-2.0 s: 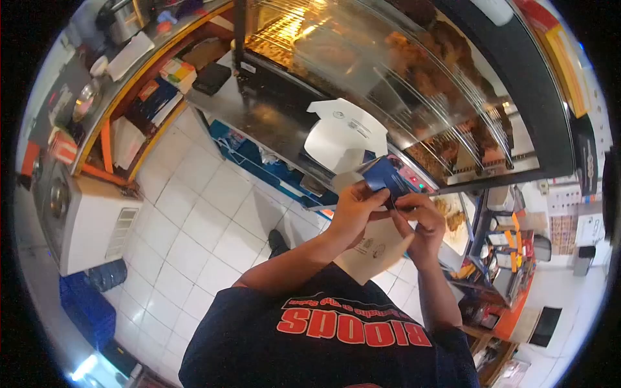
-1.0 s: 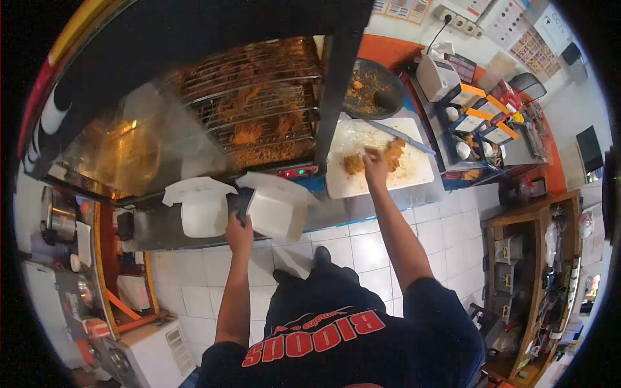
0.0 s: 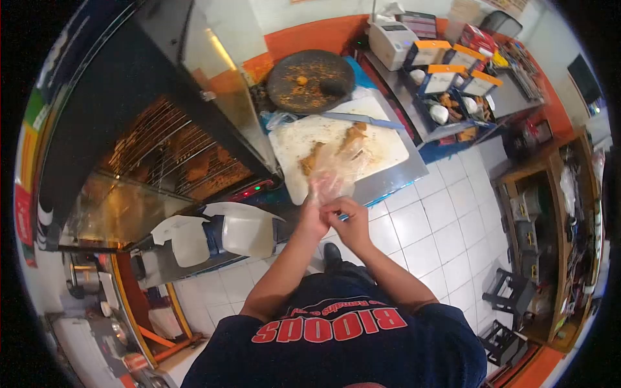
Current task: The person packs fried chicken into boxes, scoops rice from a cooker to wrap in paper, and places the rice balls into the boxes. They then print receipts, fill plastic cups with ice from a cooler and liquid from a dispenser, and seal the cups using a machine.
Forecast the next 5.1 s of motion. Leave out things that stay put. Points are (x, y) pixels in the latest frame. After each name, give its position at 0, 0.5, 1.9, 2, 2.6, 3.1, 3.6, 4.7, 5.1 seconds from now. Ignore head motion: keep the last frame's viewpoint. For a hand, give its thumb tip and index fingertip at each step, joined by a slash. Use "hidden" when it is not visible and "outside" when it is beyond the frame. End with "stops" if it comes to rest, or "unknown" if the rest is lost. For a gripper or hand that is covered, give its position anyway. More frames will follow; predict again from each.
short sliced fried chicken piece: (311, 160) (311, 160) (311, 160) (311, 160) (320, 162) (322, 158) (263, 225) (257, 226) (257, 226)
long sliced fried chicken piece: (353, 139) (353, 139) (353, 139) (353, 139) (353, 139) (353, 139) (353, 139) (366, 135) (362, 140)
left hand: (308, 179)/(326, 171) (338, 213)/(338, 196) (290, 181)/(315, 166) (285, 180)/(320, 162) (309, 169)/(336, 152) (325, 169)/(325, 146) (263, 225)/(246, 215) (363, 138)/(372, 130) (360, 145)/(361, 143)
right hand: (329, 214)/(326, 210) (336, 214)/(333, 209) (305, 217)/(306, 214) (301, 221)/(302, 219) (368, 228)/(368, 223) (383, 226)/(383, 223) (367, 236)/(367, 232) (428, 163)/(425, 163) (420, 160)/(418, 159)

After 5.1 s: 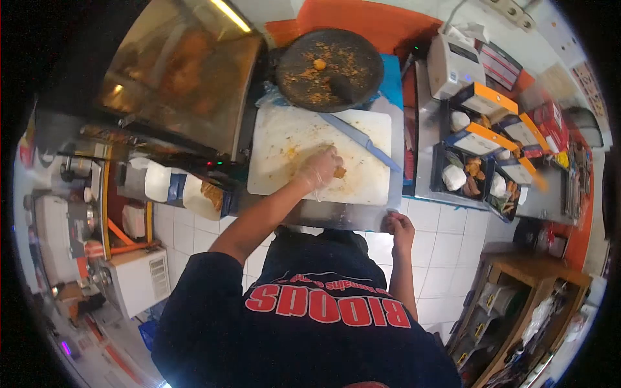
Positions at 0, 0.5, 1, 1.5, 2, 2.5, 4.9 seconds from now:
long sliced fried chicken piece: (335, 167) (167, 212) (152, 187) (112, 210) hidden hidden hidden
blue rice scoop: hidden hidden (98, 143) (98, 143) (98, 143) (98, 143) (65, 155)
left hand: (334, 169)/(336, 167) (177, 209)/(173, 203) (154, 192)/(161, 185) (114, 222)/(105, 219) (96, 240)/(98, 236) (88, 220)/(86, 218) (53, 164)/(49, 159)
right hand: (392, 218)/(391, 215) (355, 208)/(355, 204) (236, 236)/(237, 233) (133, 243)/(132, 235) (100, 218)/(101, 218) (83, 184)/(84, 182) (67, 150)/(66, 151)

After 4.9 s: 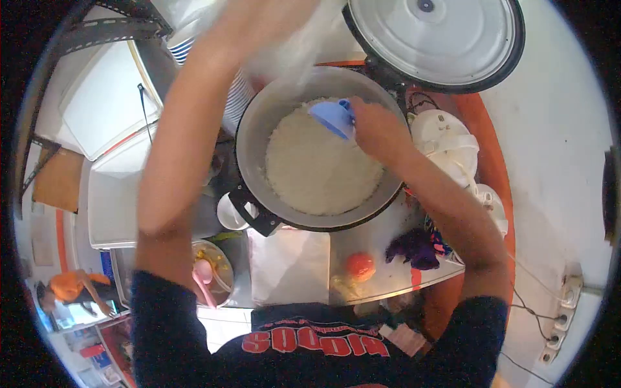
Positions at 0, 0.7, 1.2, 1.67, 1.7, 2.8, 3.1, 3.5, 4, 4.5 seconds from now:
blue rice scoop: (333, 117) (322, 194) (297, 172) (309, 255) (305, 262) (395, 222) stops
paper wrapper with rice portion: (290, 267) (290, 267) (290, 267) (290, 267) (290, 267) (297, 263) (289, 269) (286, 264) (279, 271) (288, 273)
left hand: (265, 53)/(285, 11) (237, 200)/(229, 180) (235, 205)/(226, 185) (258, 272)/(259, 260) (258, 273)/(259, 262) (266, 256)/(260, 251) (259, 261)/(257, 259) (262, 247)/(261, 241) (262, 269)/(258, 263) (268, 275)/(264, 268)
right hand: (355, 121)/(351, 109) (328, 193)/(323, 186) (299, 192)/(298, 185) (293, 290)/(299, 283) (292, 293)/(298, 285) (340, 256)/(347, 245) (289, 244)/(287, 231) (314, 252)/(317, 247) (293, 271)/(273, 258) (307, 277)/(284, 262)

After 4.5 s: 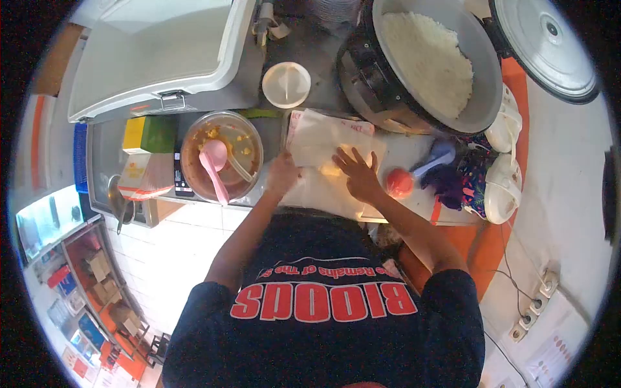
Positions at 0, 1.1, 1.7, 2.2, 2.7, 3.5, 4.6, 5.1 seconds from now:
blue rice scoop: (441, 155) (441, 155) (441, 155) (441, 155) (441, 155) (441, 155) (406, 57) (406, 73)
paper wrapper with rice portion: (325, 172) (330, 160) (329, 164) (328, 155) (326, 159) (404, 155) hidden hidden
left hand: (299, 171)/(294, 161) (312, 151)/(310, 148) (311, 169)/(311, 157) (308, 152)/(310, 150) (310, 176)/(311, 165) (334, 151)/(341, 142) (374, 53)/(356, 45) (368, 57)/(350, 48)
right hand: (353, 179)/(334, 156) (353, 152)/(352, 147) (350, 172)/(347, 160) (344, 145)/(350, 141) (317, 162)/(340, 150) (406, 148)/(428, 153) (424, 68)/(416, 57) (427, 84)/(418, 68)

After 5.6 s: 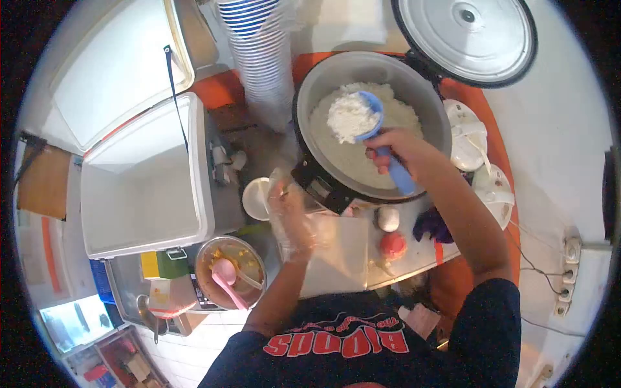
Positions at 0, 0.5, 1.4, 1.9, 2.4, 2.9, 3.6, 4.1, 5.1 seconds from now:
blue rice scoop: (361, 118) (322, 253) (415, 209) (428, 200) stops
paper wrapper with rice portion: (332, 254) (332, 254) (326, 260) (323, 268) (321, 264) (322, 270) (323, 278) (324, 264) (324, 260)
left hand: (294, 193)/(283, 180) (292, 260)/(293, 246) (286, 252)/(281, 246) (296, 253)/(285, 247) (301, 247)/(298, 244) (303, 264)/(298, 258) (315, 284)/(314, 282) (314, 261)/(310, 253) (307, 268)/(306, 258)
right hand: (367, 144)/(365, 145) (338, 270)/(333, 254) (402, 237)/(417, 219) (302, 230)/(291, 226) (338, 228)/(340, 225) (346, 268)/(324, 253) (337, 277)/(328, 258) (333, 253)/(334, 249) (346, 256)/(338, 246)

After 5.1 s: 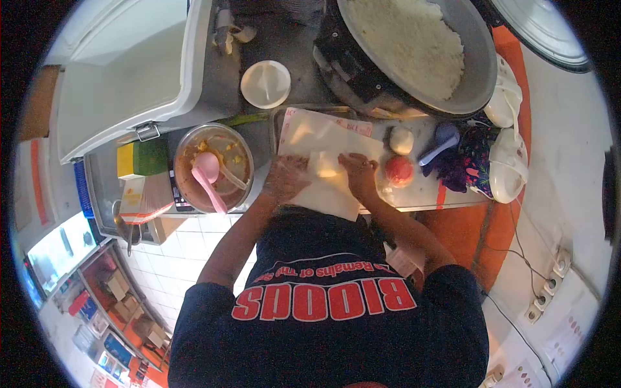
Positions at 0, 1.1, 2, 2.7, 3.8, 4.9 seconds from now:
rice cooker lid: (545, 21) (545, 21) (545, 21) hidden (448, 30) (448, 30)
paper wrapper with rice portion: (401, 140) (401, 140) (401, 140) (401, 140) (408, 189) (346, 374)
paper wrapper with rice portion: (325, 165) (324, 164) (309, 167) (284, 176) (297, 226) (321, 380)
left hand: (302, 173)/(303, 161) (301, 182)/(302, 169) (300, 154)/(314, 146) (260, 164)/(282, 155) (295, 216)/(315, 206) (331, 379)/(328, 381)
right hand: (349, 168)/(342, 155) (311, 174)/(330, 158) (437, 103)/(448, 74) unknown

